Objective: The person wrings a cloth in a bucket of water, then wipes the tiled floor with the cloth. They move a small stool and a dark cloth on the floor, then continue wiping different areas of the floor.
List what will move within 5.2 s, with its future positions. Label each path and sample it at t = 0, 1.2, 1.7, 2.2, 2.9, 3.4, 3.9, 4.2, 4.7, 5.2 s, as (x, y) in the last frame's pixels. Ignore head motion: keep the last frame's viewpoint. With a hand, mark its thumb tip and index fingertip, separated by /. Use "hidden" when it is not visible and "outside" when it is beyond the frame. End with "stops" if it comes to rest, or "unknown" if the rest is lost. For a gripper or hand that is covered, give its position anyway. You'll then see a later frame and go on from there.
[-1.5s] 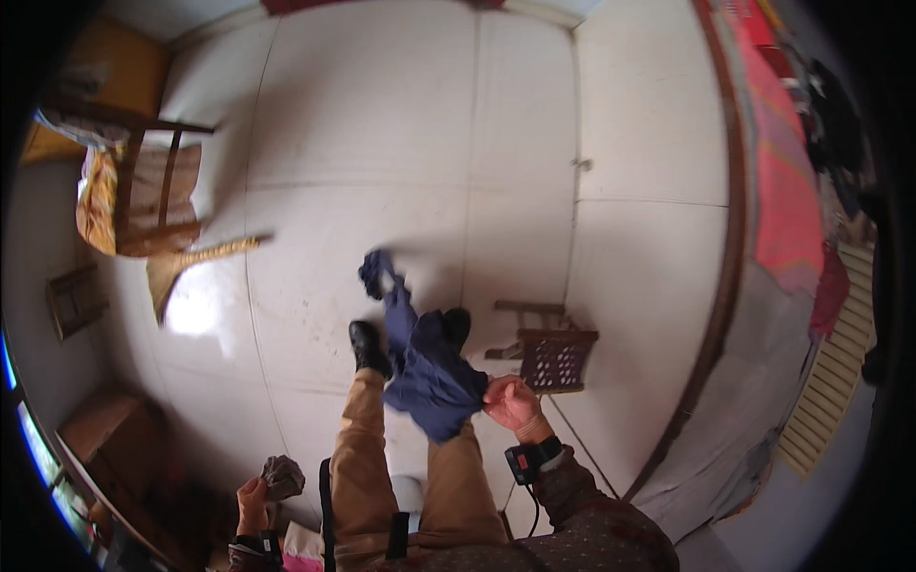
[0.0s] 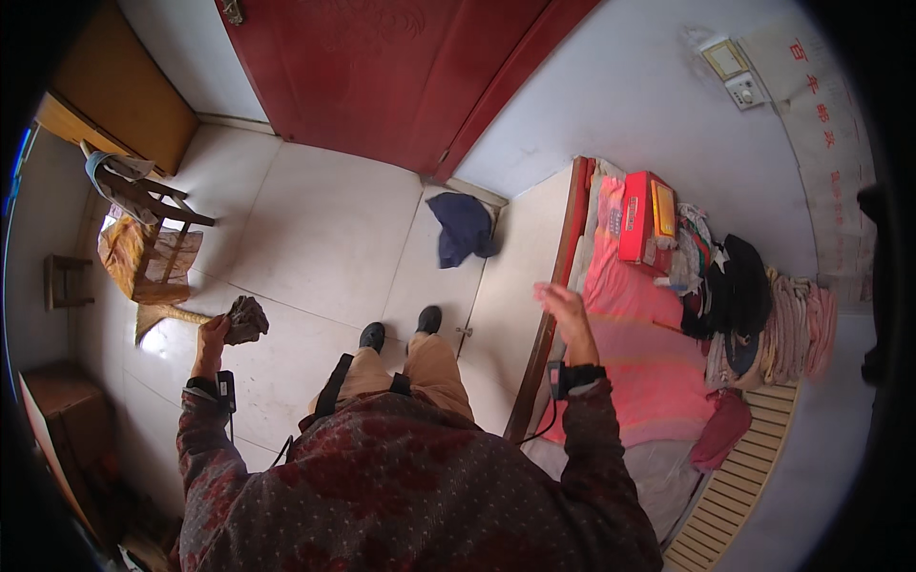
small gray rag: (246, 319) (315, 353) (406, 399) (387, 436) (342, 444) (410, 461) (250, 336) (331, 405) (301, 381) (362, 416)
left hand: (226, 322)/(234, 323) (298, 358)/(306, 360) (395, 411)/(401, 413) (376, 449)/(382, 449) (336, 456)/(344, 463) (404, 476)/(408, 481) (239, 350)/(246, 348) (316, 411)/(324, 417) (289, 392)/(298, 398) (351, 430)/(356, 437)
right hand: (544, 290)/(537, 285) (526, 165)/(521, 171) (509, 138)/(510, 144) (415, 143)/(415, 150) (403, 127)/(406, 131) (363, 131)/(367, 133) (541, 168)/(545, 171) (405, 134)/(404, 137) (453, 139)/(458, 143) (406, 127)/(409, 131)

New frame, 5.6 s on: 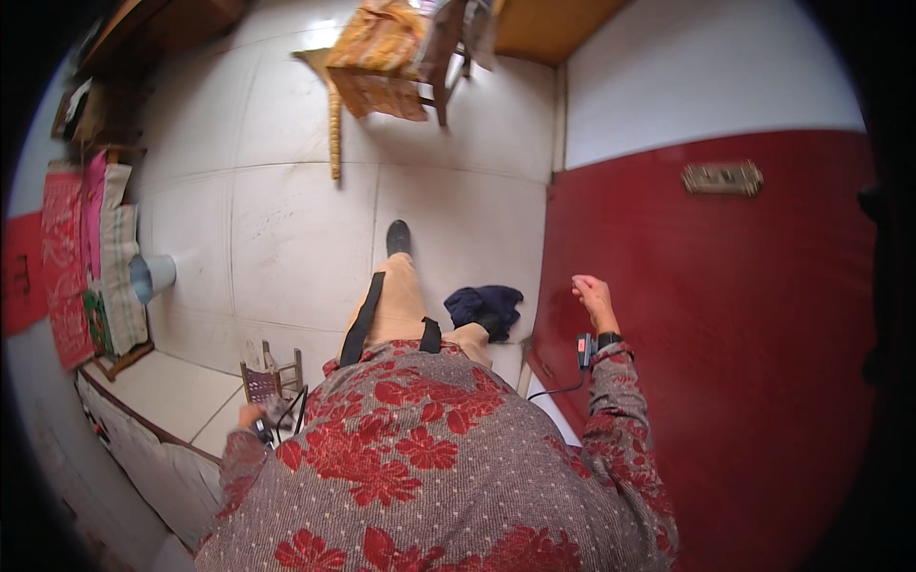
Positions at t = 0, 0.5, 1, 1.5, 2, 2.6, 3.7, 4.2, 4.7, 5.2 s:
small gray rag: (268, 319) (246, 207) (237, 268) (273, 197) (270, 207) (316, 315) (275, 237) (285, 292) (266, 256) (273, 225)
straw broom: (332, 97) (332, 97) (332, 97) (332, 97) (332, 97) (332, 97) (332, 97) (336, 98) (369, 122) (473, 92)
left hand: (263, 413)/(260, 413) (230, 202)/(232, 209) (226, 258)/(225, 266) (260, 189)/(262, 195) (258, 199)/(258, 203) (298, 316)/(297, 326) (261, 246)/(266, 246) (269, 296)/(275, 299) (254, 259)/(260, 260) (255, 228)/(262, 231)
right hand: (573, 281)/(570, 280) (542, 331)/(539, 331) (540, 261)/(539, 260) (512, 361)/(509, 365) (519, 101)/(521, 100) outside (351, 158)/(364, 160) (332, 167)/(338, 170) (454, 141)/(458, 133) (579, 108)/(579, 108)

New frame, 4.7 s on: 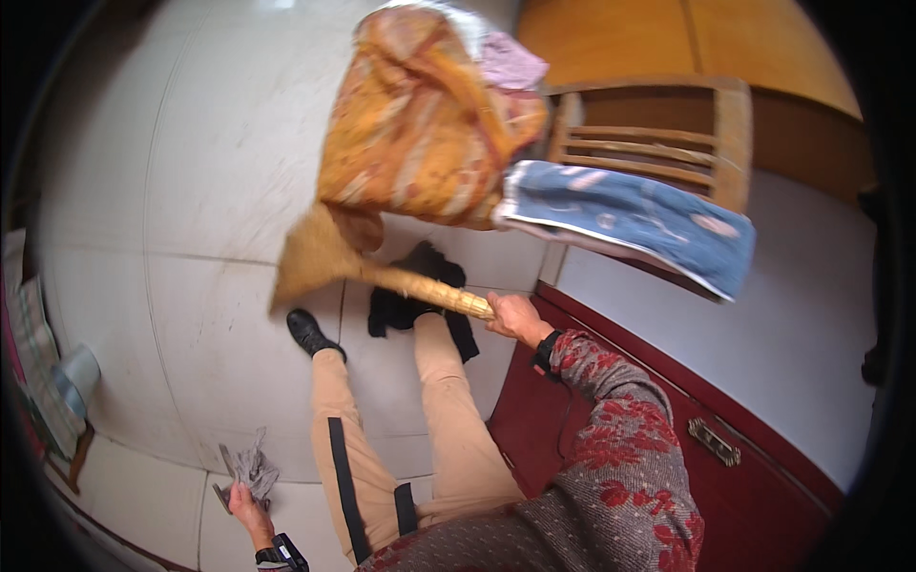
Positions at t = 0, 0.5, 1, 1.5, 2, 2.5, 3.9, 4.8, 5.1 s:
small gray rag: (252, 469) (254, 458) (268, 464) (285, 493) (296, 500) (322, 510) (103, 502) hidden hidden
straw broom: (364, 270) (521, 264) (593, 225) (488, 223) stops
left hand: (244, 482)/(246, 474) (248, 483)/(254, 476) (264, 495)/(270, 498) (276, 527)/(281, 530) (292, 537)/(297, 533) (317, 544)/(320, 540) (115, 534)/(103, 521) (89, 488)/(85, 476) (110, 490)/(113, 482)
right hand: (489, 321)/(495, 305) (643, 306)/(641, 302) (676, 264)/(676, 256) (586, 331)/(595, 329) (485, 263)/(477, 250) (206, 201)/(203, 197) unknown

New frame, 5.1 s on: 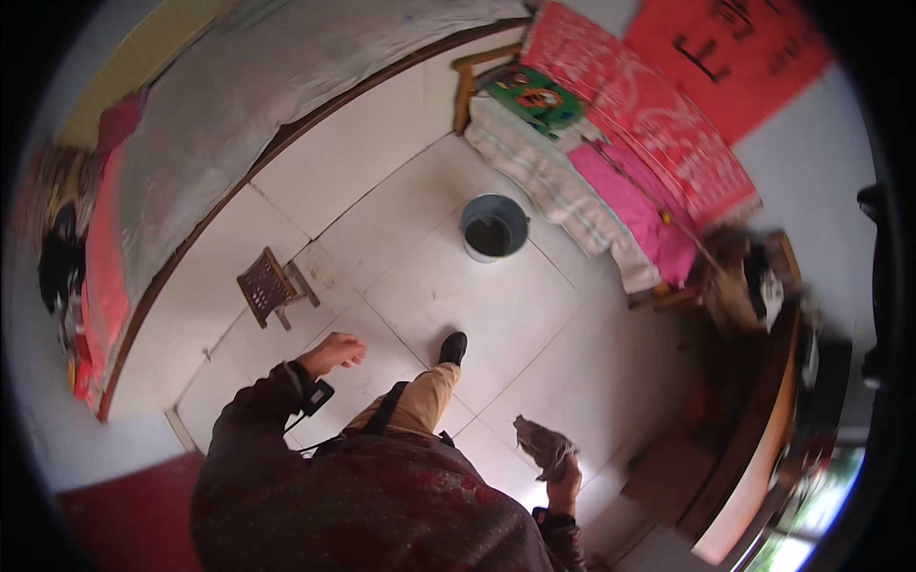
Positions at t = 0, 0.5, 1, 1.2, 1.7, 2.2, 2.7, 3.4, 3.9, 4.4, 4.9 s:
small gray rag: (544, 445) (605, 362) (622, 278) (623, 285) (618, 276) (595, 270) (543, 247) (568, 243) (568, 256) (572, 255) (462, 277)
metal bucket: (492, 229) (492, 229) (492, 229) (492, 229) (490, 230) (433, 280) (362, 371) (356, 396) (375, 346) stops
left hand: (364, 347)/(367, 349) (452, 274)/(447, 276) (476, 280)/(470, 294) (487, 270)/(467, 281) (480, 263)/(477, 257) (437, 319)/(438, 318) (387, 406)/(385, 406) (377, 429)/(381, 427) (468, 306)/(469, 301) (455, 293)/(452, 288) (458, 276)/(458, 267)
right hand: (570, 456)/(560, 443) (625, 352)/(617, 350) (619, 274)/(614, 275) (626, 281)/(621, 283) (627, 276)/(624, 279) (600, 265)/(599, 268) (554, 242)/(553, 243) (579, 236)/(579, 232) (585, 269)/(590, 261) (573, 261)/(583, 254) (468, 283)/(460, 275)

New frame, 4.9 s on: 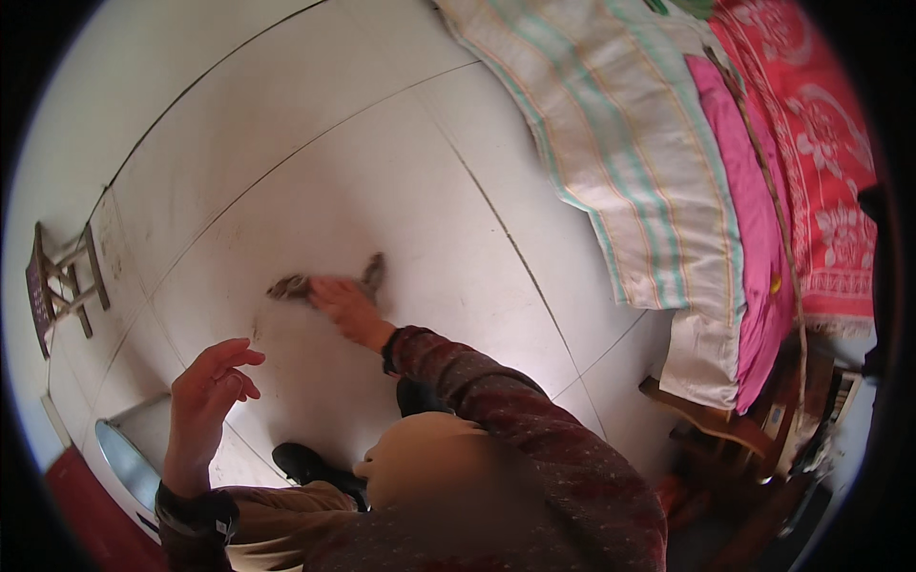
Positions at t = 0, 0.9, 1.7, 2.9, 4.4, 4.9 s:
small gray rag: (329, 285) (370, 275) (361, 136) (204, 315) (299, 366) (404, 165)
left hand: (233, 385)/(242, 346) (227, 368)/(232, 344) (198, 393)/(200, 365) (168, 432)/(161, 397) (168, 433)/(158, 395) (171, 412)/(158, 376)
right hand: (338, 302)/(322, 284) (393, 279)/(385, 263) (367, 182)/(362, 162) (232, 310)/(216, 311) (315, 354)/(294, 345) (397, 183)/(397, 169)

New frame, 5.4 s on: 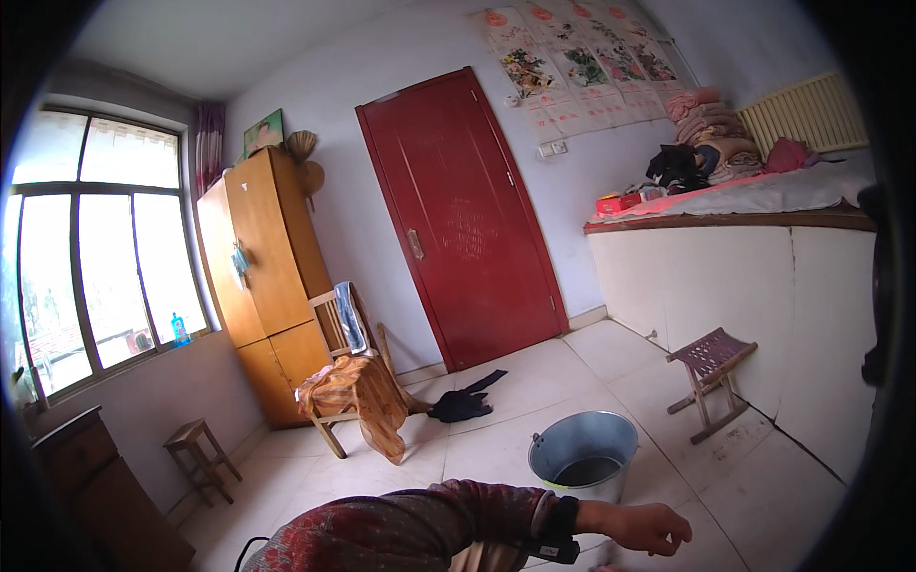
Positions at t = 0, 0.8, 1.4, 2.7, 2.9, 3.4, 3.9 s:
left hand: (669, 550)/(680, 544) outside outside (661, 497)/(674, 490) (657, 523)/(669, 515) (439, 478)/(444, 484) (280, 467)/(280, 470)

